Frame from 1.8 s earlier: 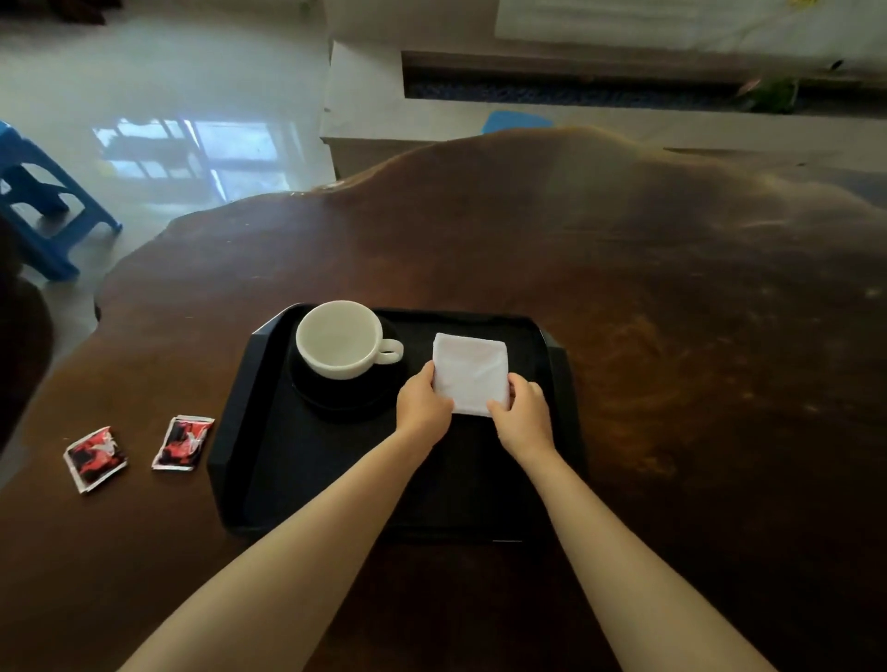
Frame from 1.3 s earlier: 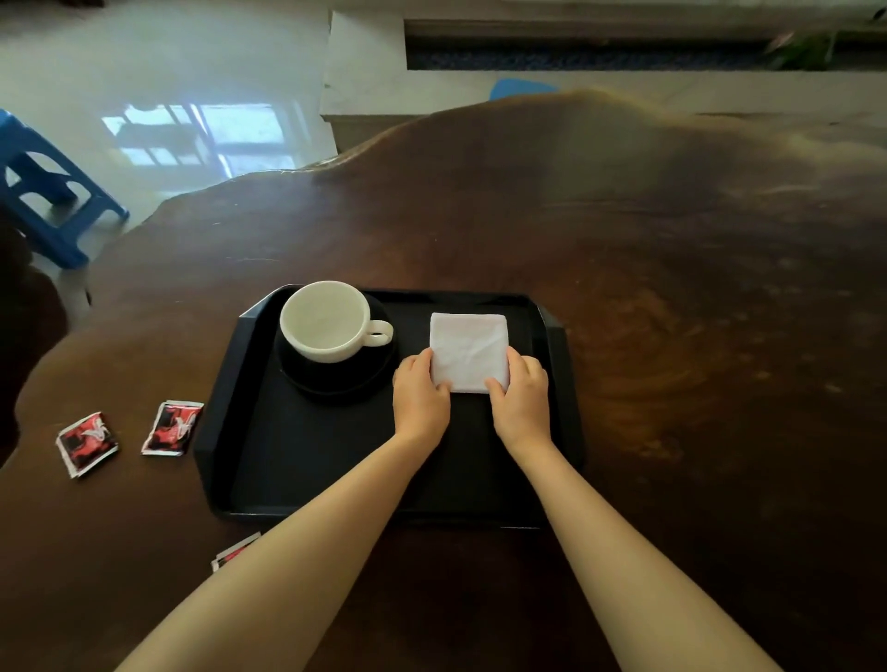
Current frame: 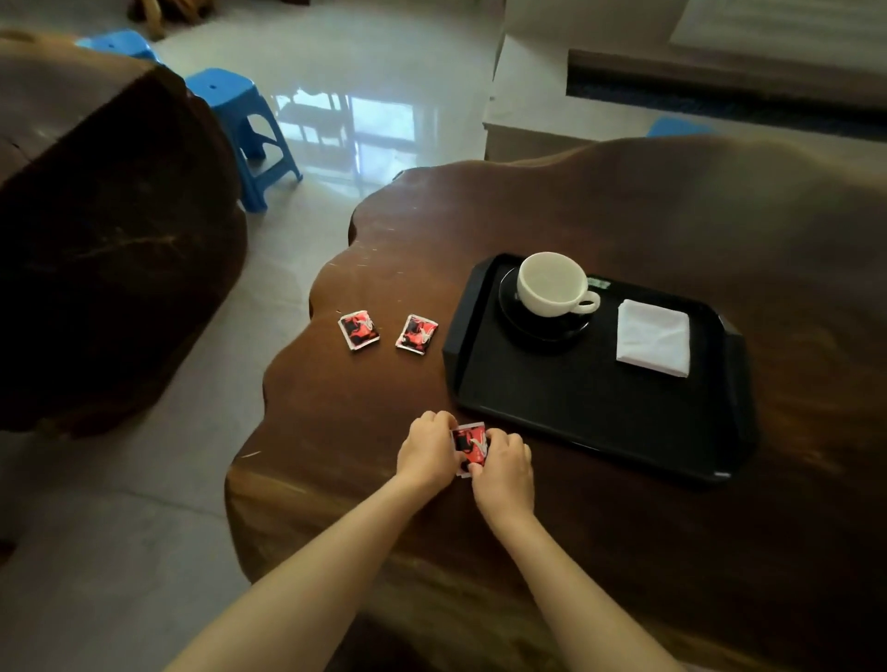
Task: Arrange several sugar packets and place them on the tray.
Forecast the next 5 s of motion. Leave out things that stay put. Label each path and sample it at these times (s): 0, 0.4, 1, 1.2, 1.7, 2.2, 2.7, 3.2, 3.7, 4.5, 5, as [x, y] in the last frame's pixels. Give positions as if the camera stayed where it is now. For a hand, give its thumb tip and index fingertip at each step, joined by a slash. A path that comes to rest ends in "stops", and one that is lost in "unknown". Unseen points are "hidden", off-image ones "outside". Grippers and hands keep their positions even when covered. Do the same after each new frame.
red and black sugar packet: [470, 448] [442, 439] [419, 331] [412, 335] [396, 332] [420, 341] [500, 383] [626, 402] [615, 412] [627, 395] [633, 367]
red and black sugar packet: [417, 334] [417, 334] [401, 336] [396, 337] [382, 340] [401, 333] [485, 368] [575, 398] [597, 421] [596, 406] [589, 390]
red and black sugar packet: [359, 330] [359, 330] [365, 334] [367, 335] [350, 348] [388, 349] [470, 371] [551, 404] [570, 424] [567, 403] [559, 384]
left hand: [464, 448]/[455, 418] [434, 420]/[434, 410] [350, 320]/[348, 298] [359, 326]/[352, 297] [339, 330]/[338, 314] [380, 343]/[378, 332] [474, 365]/[490, 362] [564, 398]/[576, 391] [588, 420]/[598, 412] [587, 401]/[589, 391] [580, 382]/[577, 373]
right hand: [472, 457]/[488, 425] [442, 438]/[448, 424] [423, 324]/[436, 314] [414, 334]/[434, 318] [399, 325]/[406, 316] [417, 338]/[437, 319] [501, 385]/[509, 362] [651, 402]/[644, 388] [643, 409]/[631, 394] [646, 380]/[637, 366] [648, 359]/[634, 352]

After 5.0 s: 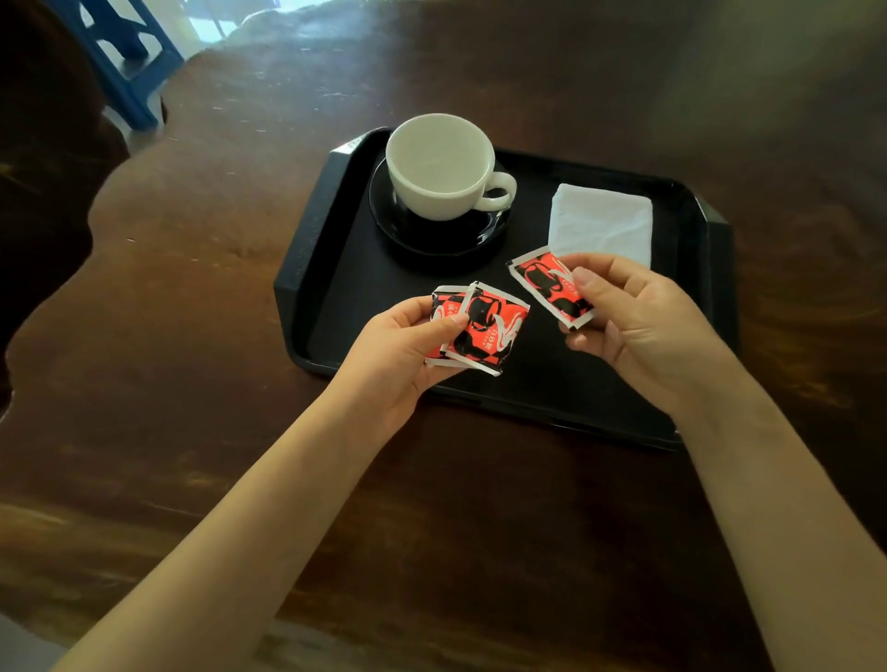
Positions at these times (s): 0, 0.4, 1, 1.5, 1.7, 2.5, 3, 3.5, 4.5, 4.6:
red and black sugar packet: [553, 287] [518, 321] [488, 340] [503, 323] [505, 335] [501, 347] [497, 339] [493, 333] [526, 349] [527, 349]
red and black sugar packet: [486, 328] [484, 326] [479, 368] [480, 320] [485, 331] [479, 340] [472, 346] [468, 344] [484, 343] [485, 344]
red and black sugar packet: [449, 321] [456, 317] [459, 369] [464, 326] [462, 331] [449, 337] [446, 338] [444, 336] [454, 340] [455, 340]
left hand: [466, 318]/[471, 303] [474, 317]/[477, 299] [478, 305]/[504, 331] [470, 313]/[490, 304] [463, 320]/[474, 307] [452, 364]/[462, 284] [460, 364]/[459, 289] [465, 374]/[463, 287] [480, 372]/[480, 291] [481, 371]/[481, 291]
right hand: [570, 272]/[552, 262] [514, 325]/[510, 305] [497, 327]/[457, 289] [515, 305]/[507, 288] [513, 313]/[495, 286] [480, 382]/[498, 283] [486, 370]/[490, 291] [477, 362]/[494, 283] [507, 378]/[524, 304] [509, 378]/[526, 305]

